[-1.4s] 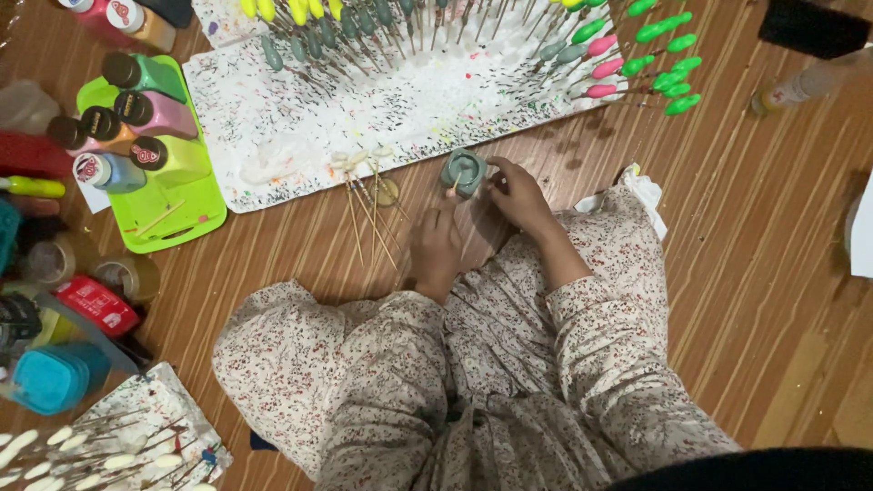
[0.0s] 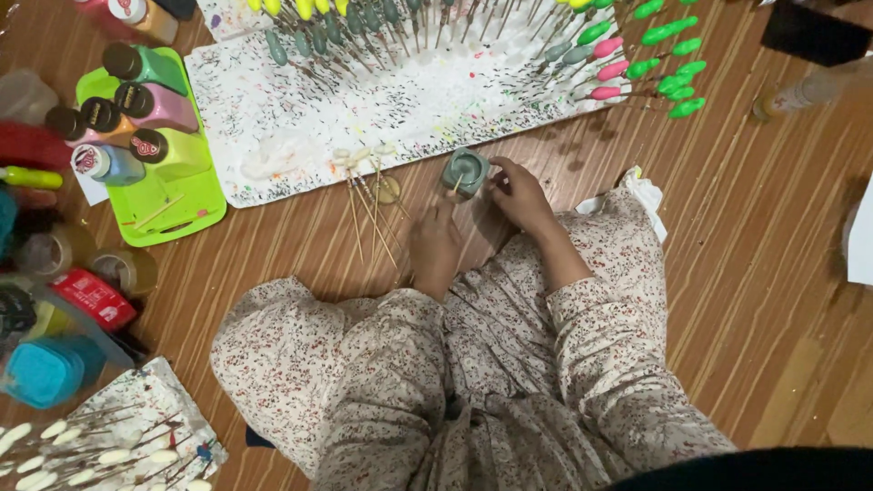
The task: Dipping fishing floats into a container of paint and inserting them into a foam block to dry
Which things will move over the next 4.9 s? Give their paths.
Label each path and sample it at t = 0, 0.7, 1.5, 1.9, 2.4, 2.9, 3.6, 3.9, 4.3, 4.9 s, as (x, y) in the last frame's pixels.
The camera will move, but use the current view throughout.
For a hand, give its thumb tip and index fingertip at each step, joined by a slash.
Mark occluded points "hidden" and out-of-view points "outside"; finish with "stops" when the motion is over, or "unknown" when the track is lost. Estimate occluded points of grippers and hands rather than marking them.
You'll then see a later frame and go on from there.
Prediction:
grey-green float on a wooden skewer: (454, 190) (458, 189) (457, 190) (456, 191) (454, 190) (469, 195) (473, 214) (475, 212) (518, 217) (532, 260)
white float on a wooden skewer: (375, 202) (375, 202) (375, 202) (375, 202) (375, 202) (375, 202) (378, 194) (380, 188) (370, 171) (381, 247)
left hand: (446, 213)/(451, 203) (449, 215)/(449, 202) (451, 221)/(454, 206) (449, 218)/(450, 201) (447, 215)/(449, 197) (466, 208)/(464, 208) (379, 189)/(373, 184) (384, 182)/(384, 182) (356, 165)/(344, 156) (386, 240)/(367, 242)
right hand: (491, 192)/(489, 163) (492, 193)/(490, 162) (492, 193)/(492, 164) (495, 194)/(492, 164) (495, 186)/(495, 158) (471, 193)/(473, 187) (483, 186)/(480, 179) (493, 182)/(486, 175) (533, 181)/(518, 173) (537, 213)/(525, 203)

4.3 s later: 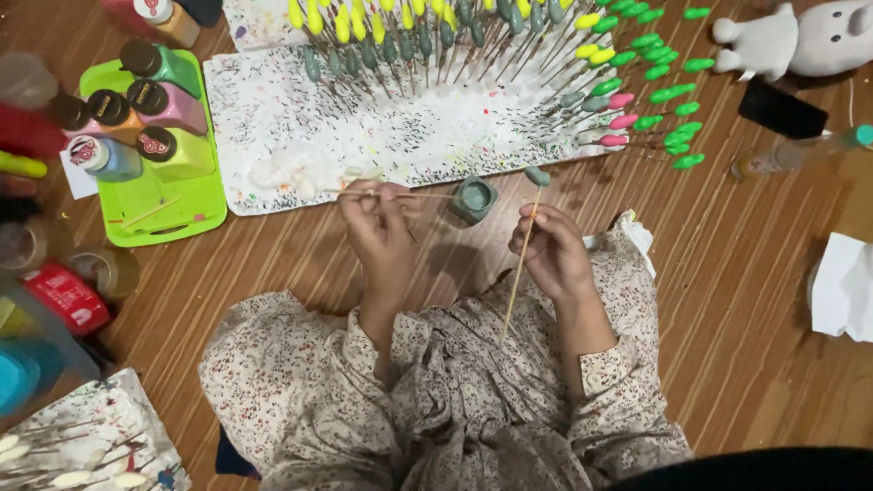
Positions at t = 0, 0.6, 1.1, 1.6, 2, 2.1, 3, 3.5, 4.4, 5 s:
grey-green float on a wooden skewer: (524, 251) (536, 293) (529, 304) (530, 303) (531, 304) stops
white float on a wooden skewer: (396, 195) (408, 273) (430, 306) (440, 309) (441, 304) (441, 304) (443, 305) (441, 308) (440, 310) (434, 326)
left hand: (380, 187)/(367, 178) (412, 263)/(392, 263) (446, 317)/(458, 300) (461, 317)/(464, 306) (459, 313)/(462, 302) (459, 313)/(462, 302) (457, 315)/(467, 301) (458, 320)/(465, 306) (455, 319)/(466, 306) (451, 339)/(457, 324)
right hand: (541, 218)/(527, 210) (544, 248)/(533, 238) (546, 252)/(531, 247) (545, 255)/(529, 250) (546, 256)/(530, 252) (547, 256)/(530, 251) (549, 258)/(532, 254) stops

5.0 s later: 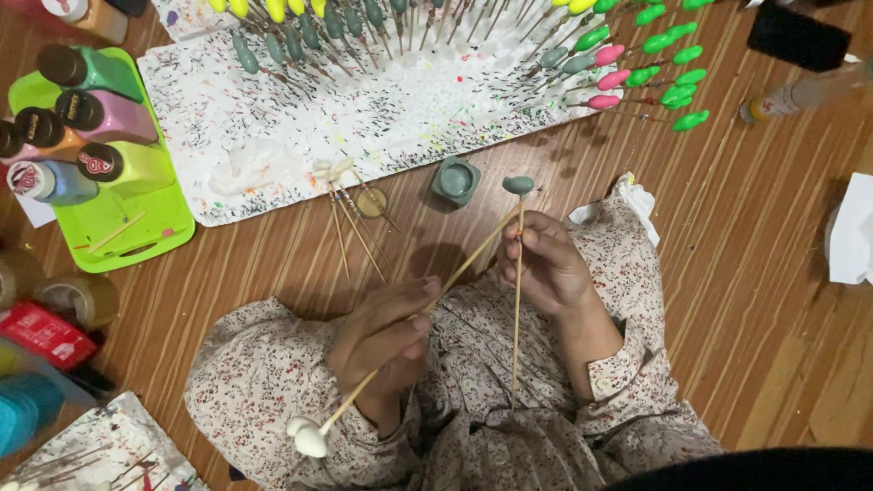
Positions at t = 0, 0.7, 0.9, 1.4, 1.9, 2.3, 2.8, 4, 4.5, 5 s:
grey-green float on a wooden skewer: (518, 286) (519, 288) (518, 291) (526, 286) (515, 203) (512, 214) (514, 196) (507, 199) (503, 206) (509, 226)
white float on a wooden skewer: (409, 327) (412, 325) (407, 329) (403, 329) (317, 280) (368, 187) (390, 183) (412, 198) (355, 210) (372, 248)
left hand: (428, 341)/(433, 322) (435, 336)/(436, 321) (431, 339)/(429, 328) (427, 343)/(423, 326) (328, 261)/(341, 249) (386, 186)/(386, 172) (429, 181)/(418, 162) (448, 189)/(446, 192) (368, 201)/(392, 201) (406, 233)/(429, 234)
right hand: (528, 235)/(511, 231) (527, 241)/(512, 234) (528, 240)/(513, 236) (531, 237)/(517, 230) (513, 209)/(514, 205) (505, 220)/(507, 221) (509, 200)/(510, 200) (497, 203)/(499, 200) (495, 212)/(496, 210) (501, 230)/(502, 227)

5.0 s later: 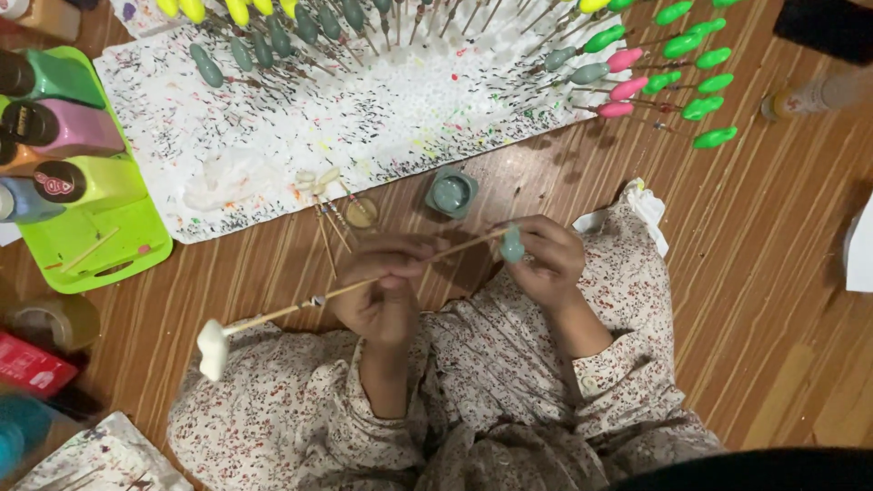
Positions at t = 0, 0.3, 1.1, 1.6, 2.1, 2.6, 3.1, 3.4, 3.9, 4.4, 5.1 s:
grey-green float on a wooden skewer: (507, 239) (508, 237) (508, 239) (507, 239) (508, 242) (513, 234) (520, 216) (519, 215) (517, 220) (517, 228) (517, 230)
white float on a wooden skewer: (357, 286) (368, 286) (362, 290) (361, 292) (359, 294) (353, 254) (423, 197) (428, 195) (338, 233) (368, 242) (367, 243)
left hand: (395, 272)/(421, 264) (413, 272)/(436, 264) (413, 277)/(435, 270) (409, 277)/(433, 271) (411, 280)/(433, 273) (391, 227)/(404, 220) (435, 202)/(446, 202) (446, 197)/(446, 197) (376, 213)/(395, 206) (391, 237)/(417, 231) (392, 239)/(417, 234)
right hand: (498, 243)/(500, 239) (497, 236)/(500, 237) (502, 241)/(502, 237) (502, 241)/(501, 237) (501, 243)/(499, 239) (507, 232)/(503, 231) (509, 220)/(513, 221) (508, 220)/(511, 220) (503, 223)/(507, 224) (503, 234)/(507, 234) (503, 238)/(507, 239)

